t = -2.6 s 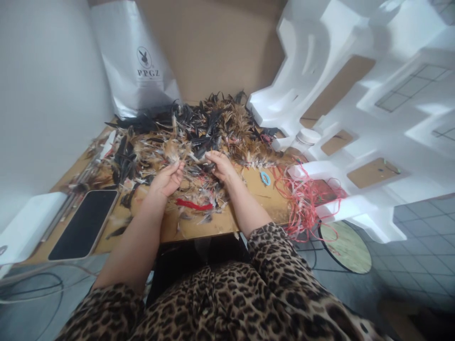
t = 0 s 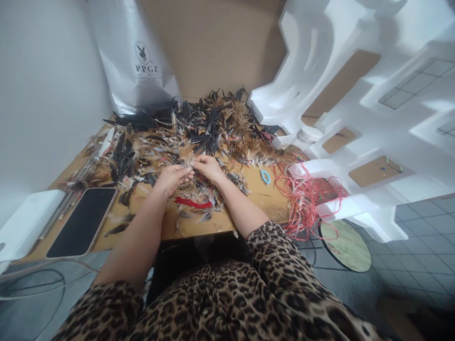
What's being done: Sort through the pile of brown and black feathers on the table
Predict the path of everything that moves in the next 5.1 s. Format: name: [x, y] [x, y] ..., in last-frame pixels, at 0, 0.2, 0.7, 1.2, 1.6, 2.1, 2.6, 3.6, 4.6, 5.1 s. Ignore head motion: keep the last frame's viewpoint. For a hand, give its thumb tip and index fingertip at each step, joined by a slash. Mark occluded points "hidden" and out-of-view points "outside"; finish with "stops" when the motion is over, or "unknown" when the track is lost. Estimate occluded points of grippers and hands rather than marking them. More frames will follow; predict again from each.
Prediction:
bunch of brown feathers: [187, 155] [188, 155] [188, 155] [182, 153] [183, 153] [190, 155] [185, 153] [172, 148] [183, 153] [184, 154]
left hand: [193, 170]/[192, 171] [193, 170]/[192, 171] [193, 169]/[192, 170] [186, 165]/[188, 164] [189, 165]/[189, 165] [193, 169]/[193, 171] [190, 165]/[190, 167] [180, 159]/[181, 160] [189, 165]/[189, 167] [190, 165]/[190, 168]
right hand: [189, 163]/[195, 165] [189, 162]/[193, 165] [189, 162]/[194, 167] [188, 169]/[185, 160] [188, 167]/[187, 162] [189, 164]/[191, 167] [191, 159]/[191, 160] [198, 163]/[199, 165] [190, 163]/[190, 166] [192, 159]/[196, 164]

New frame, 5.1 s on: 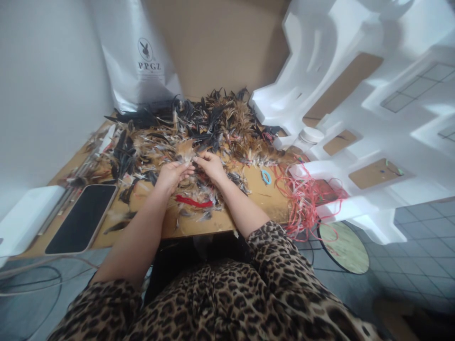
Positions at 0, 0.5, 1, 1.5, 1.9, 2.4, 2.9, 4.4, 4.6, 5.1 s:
bunch of brown feathers: [186, 152] [188, 153] [169, 147] [175, 149] [177, 149] [171, 148] [180, 148] [188, 151] [185, 150] [167, 146]
left hand: [191, 164]/[191, 166] [193, 165]/[192, 168] [177, 156]/[178, 158] [183, 160]/[184, 161] [186, 161]/[186, 161] [181, 158]/[182, 158] [188, 162]/[188, 163] [194, 165]/[192, 168] [190, 163]/[189, 166] [177, 157]/[177, 158]
right hand: [194, 158]/[198, 163] [193, 159]/[195, 163] [199, 171]/[199, 170] [202, 155]/[204, 159] [194, 162]/[198, 165] [196, 163]/[200, 168] [192, 164]/[194, 167] [191, 159]/[195, 163] [192, 157]/[193, 160] [192, 169]/[193, 169]

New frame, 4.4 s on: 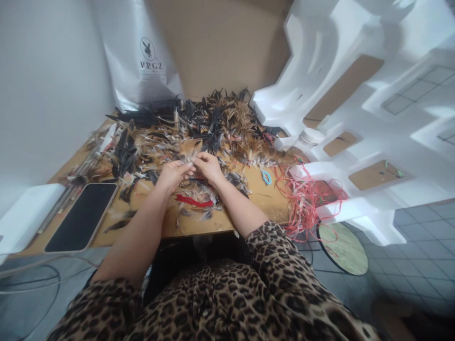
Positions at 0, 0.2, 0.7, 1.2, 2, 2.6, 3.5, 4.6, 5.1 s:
bunch of brown feathers: [189, 151] [187, 149] [168, 145] [176, 145] [192, 155] [174, 147] [174, 146] [180, 146] [186, 150]
left hand: [195, 165]/[193, 167] [191, 162]/[190, 165] [178, 156]/[178, 157] [182, 158]/[183, 159] [193, 168]/[191, 170] [182, 159]/[182, 162] [182, 158]/[182, 161] [184, 159]/[185, 161] [192, 163]/[191, 164]
right hand: [192, 158]/[196, 162] [193, 156]/[194, 159] [193, 168]/[193, 169] [193, 167]/[192, 168] [198, 167]/[197, 169] [200, 163]/[200, 164] [198, 165]/[197, 168] [191, 159]/[195, 166] [192, 157]/[196, 163]

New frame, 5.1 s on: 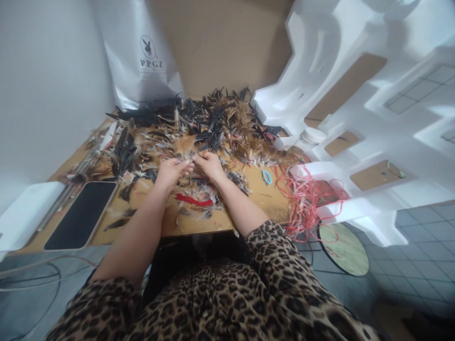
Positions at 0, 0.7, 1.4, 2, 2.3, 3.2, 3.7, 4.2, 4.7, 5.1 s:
bunch of brown feathers: [186, 149] [188, 150] [169, 145] [168, 145] [166, 144] [166, 145] [174, 147] [173, 148] [180, 149] [183, 150]
left hand: [192, 162]/[191, 163] [193, 163]/[193, 167] [179, 155]/[180, 156] [179, 155]/[180, 156] [177, 155]/[178, 156] [178, 156]/[180, 156] [184, 159]/[185, 159] [183, 158]/[184, 159] [189, 162]/[190, 162] [190, 163]/[190, 164]
right hand: [192, 156]/[196, 162] [192, 158]/[195, 161] [199, 168]/[199, 168] [201, 165]/[201, 165] [208, 159]/[207, 162] [210, 156]/[207, 155] [198, 153]/[200, 154] stops

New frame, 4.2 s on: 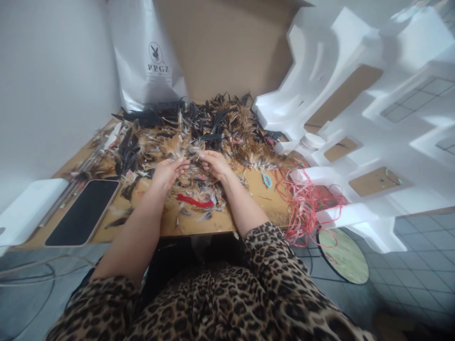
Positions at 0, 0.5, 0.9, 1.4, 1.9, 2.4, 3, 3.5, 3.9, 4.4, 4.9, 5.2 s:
bunch of brown feathers: [176, 149] [183, 150] [186, 151] [180, 151] [185, 152] [186, 151] [186, 151] [178, 148] [179, 148] [181, 150] stops
left hand: [185, 159]/[186, 160] [191, 163]/[192, 163] [192, 164]/[192, 165] [189, 162]/[188, 163] [192, 163]/[192, 163] [192, 164]/[192, 165] [194, 165]/[194, 167] [188, 160]/[190, 162] [189, 161]/[190, 163] stops
right hand: [199, 155]/[201, 157] [199, 155]/[201, 158] [198, 154]/[200, 157] [205, 149]/[208, 153] [191, 157]/[195, 160] [191, 157]/[194, 160] [190, 159]/[192, 160] [226, 157]/[226, 158] [225, 156]/[226, 159] [201, 156]/[204, 157] [195, 160]/[197, 163] [196, 156]/[197, 159]

